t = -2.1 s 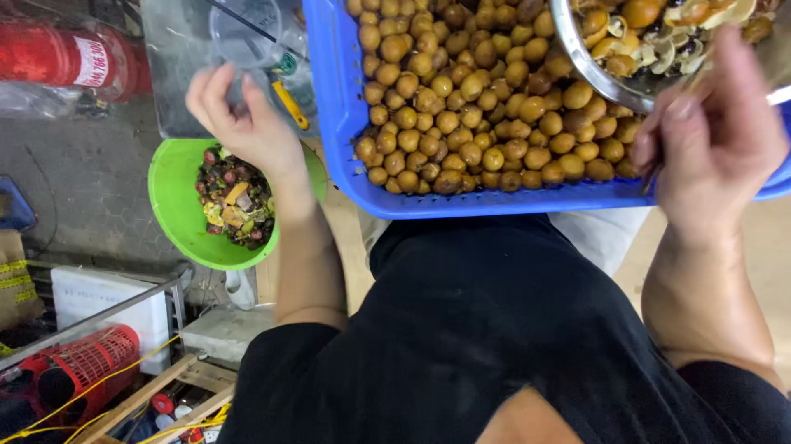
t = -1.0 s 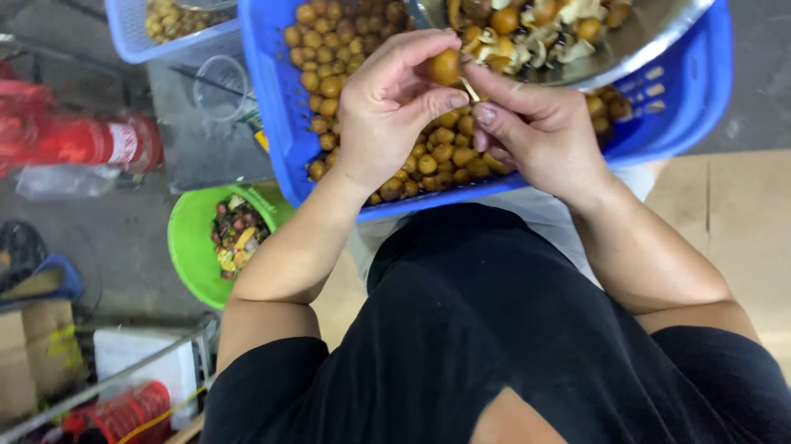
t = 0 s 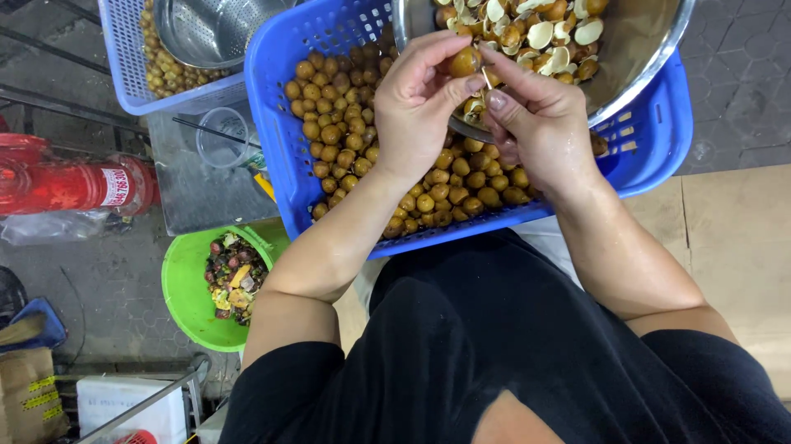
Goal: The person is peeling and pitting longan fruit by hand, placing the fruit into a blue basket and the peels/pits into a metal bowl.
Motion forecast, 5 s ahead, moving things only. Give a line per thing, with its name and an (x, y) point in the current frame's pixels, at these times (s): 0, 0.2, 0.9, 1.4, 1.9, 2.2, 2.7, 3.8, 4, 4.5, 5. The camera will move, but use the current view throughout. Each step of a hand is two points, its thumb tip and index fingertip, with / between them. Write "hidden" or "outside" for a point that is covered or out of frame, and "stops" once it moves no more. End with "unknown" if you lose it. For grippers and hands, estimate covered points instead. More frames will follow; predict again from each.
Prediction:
thin metal pitting tool: (489, 86) (518, 59) (542, 46) (496, 78) (488, 96) (545, 121) hidden (493, 81) (491, 87) (479, 97) (467, 106)
golden-brown longan: (465, 62) (478, 71) (475, 55) (467, 52) (472, 83) (474, 80) (475, 78) (467, 66) (468, 79) (415, 60) hidden
left hand: (476, 83)/(467, 43) (483, 90)/(482, 44) (465, 71)/(472, 29) (454, 67)/(461, 30) (460, 77)/(473, 70) (472, 94)/(472, 64) (465, 90)/(471, 68) (452, 86)/(458, 52) (460, 90)/(459, 46) (408, 60)/(403, 49) (361, 109)/(362, 106)
right hand: (486, 100)/(480, 55) (521, 68)/(519, 23) (530, 59)/(530, 19) (499, 88)/(492, 49) (492, 103)/(499, 93) (500, 103)/(497, 94) (481, 94)/(495, 96) (488, 93)/(483, 51) (490, 94)/(484, 57) (540, 65)/(535, 38) (558, 76)/(553, 67)

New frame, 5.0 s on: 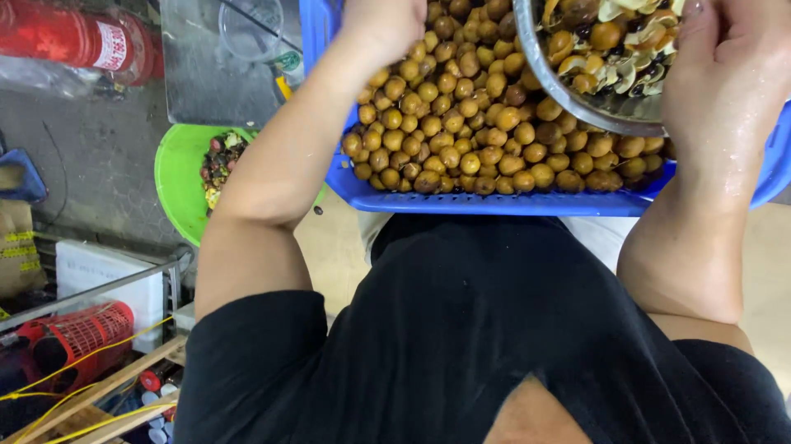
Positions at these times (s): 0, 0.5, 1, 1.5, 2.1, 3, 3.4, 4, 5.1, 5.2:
thin metal pitting tool: (585, 45) (565, 54) (571, 52) (610, 42) (630, 15) (669, 11) (644, 4) (644, 20) (698, 69) hidden
golden-brown longan: hidden (515, 25) (552, 15) (589, 13) (596, 10) outside outside (616, 5) outside (613, 10)
left hand: (420, 26)/(420, 23) (518, 47)/outside (560, 51)/outside (596, 38)/outside (591, 35)/outside (597, 28)/outside outside outside (601, 11)/outside (605, 15)/outside
right hand: (703, 29)/(703, 16) (566, 67)/(572, 19) (573, 71)/(570, 17) (622, 43)/outside (630, 24)/outside (664, 30)/outside (649, 25)/outside (645, 41)/(655, 19) (646, 25)/(655, 15) (637, 39)/(661, 27)

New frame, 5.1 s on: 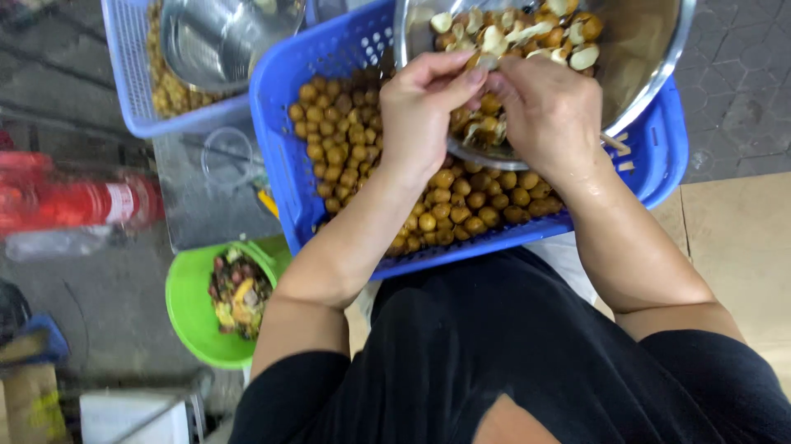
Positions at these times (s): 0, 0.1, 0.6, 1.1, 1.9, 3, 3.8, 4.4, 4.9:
thin metal pitting tool: (544, 105) hidden hidden hidden hidden (526, 82) (473, 110) (551, 146) (506, 144)
golden-brown longan: (484, 64) (477, 79) (485, 44) (481, 31) (496, 65) hidden hidden hidden hidden
left hand: (468, 82)/(463, 60) (472, 84)/(468, 63) (474, 49)/(473, 27) (474, 48)/(476, 10) (497, 79)/(512, 59) (379, 94)/(380, 93) (395, 85)/(399, 51) unknown
right hand: (497, 85)/(499, 78) (493, 96)/(505, 85) (510, 75)/(528, 39) (510, 73)/(507, 21) (536, 51)/(531, 13) (536, 99)/(532, 65) (479, 123)/(470, 83) (554, 95)/(545, 98) (509, 116)/(504, 95)

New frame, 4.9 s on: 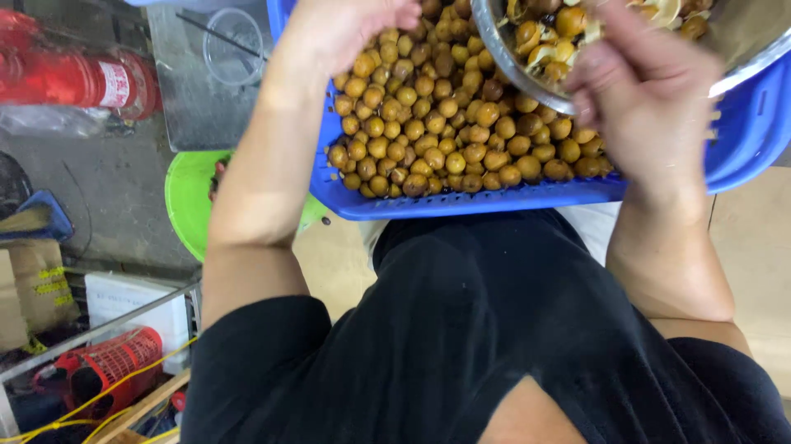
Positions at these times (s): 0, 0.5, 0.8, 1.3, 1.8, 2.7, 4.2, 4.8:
thin metal pitting tool: (575, 85) (520, 74) (526, 76) (551, 48) (557, 47) (569, 45) hidden (578, 31)
golden-brown longan: hidden (495, 43) (511, 38) (534, 8) (531, 38) (541, 8) (564, 20) outside
left hand: outside (501, 71)/(499, 18) (522, 57)/(517, 23) (530, 35)/outside (528, 61)/(547, 30) (521, 29)/outside (545, 26)/outside (542, 18)/outside
right hand: (590, 47)/(590, 16) (520, 90)/(514, 45) (528, 77)/(531, 36) (559, 63)/outside (601, 45)/outside (571, 57)/(579, 7) (567, 45)/(577, 26) (566, 51)/outside

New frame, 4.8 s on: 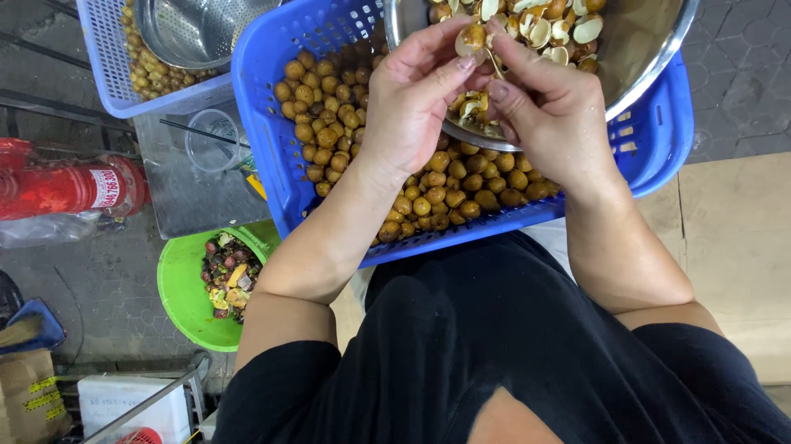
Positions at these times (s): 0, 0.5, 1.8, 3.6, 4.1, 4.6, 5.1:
thin metal pitting tool: (496, 67) (523, 52) (499, 61) hidden (562, 22) (553, 3) (516, 39)
golden-brown longan: (472, 43) (484, 71) (476, 49) hidden hidden hidden hidden
golden-brown longan: hidden hidden hidden hidden outside outside (492, 3)
left hand: (464, 60)/(469, 18) (478, 62)/(470, 3) (474, 54)/(477, 34) outside (526, 13)/outside outside (511, 32)/outside
right hand: (490, 84)/(491, 29) (517, 64)/(525, 17) (498, 75)/(501, 20) (575, 56)/(584, 8) (559, 25)/outside (550, 22)/outside (516, 50)/(511, 3)

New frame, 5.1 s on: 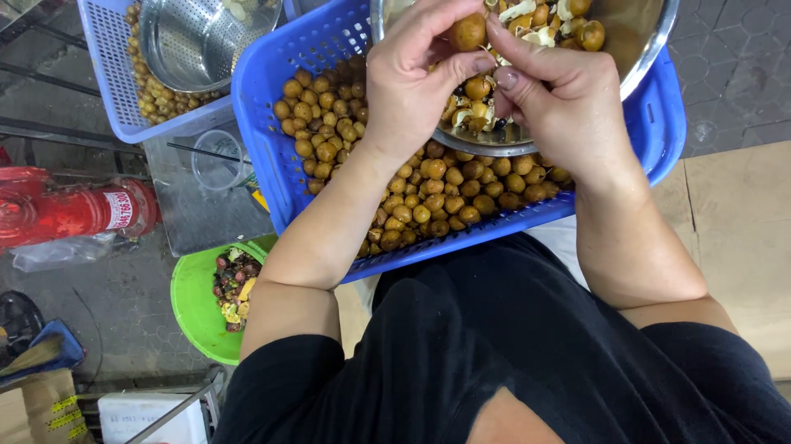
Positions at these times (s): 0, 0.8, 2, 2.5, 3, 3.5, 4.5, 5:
thin metal pitting tool: (494, 62) hidden (494, 46) (505, 57) (512, 53) (510, 52) stops
golden-brown longan: (467, 31) (470, 27) (469, 20) (490, 28) (491, 41) (511, 28) (478, 42) (463, 44)
left hand: (488, 55)/(478, 5) (460, 50)/(454, 13) (466, 45)/(459, 10) (491, 55)/(485, 17) (475, 64)/(482, 11) (468, 86)/(482, 5) (480, 57)/(468, 25) (468, 70)/(471, 24)
right hand: (495, 71)/(486, 29) (545, 31)/outside (495, 63)/(497, 13) (496, 65)/(505, 13) (513, 59)/(505, 17) (525, 49)/(511, 19) (509, 60)/(500, 29) (510, 61)/(503, 38)

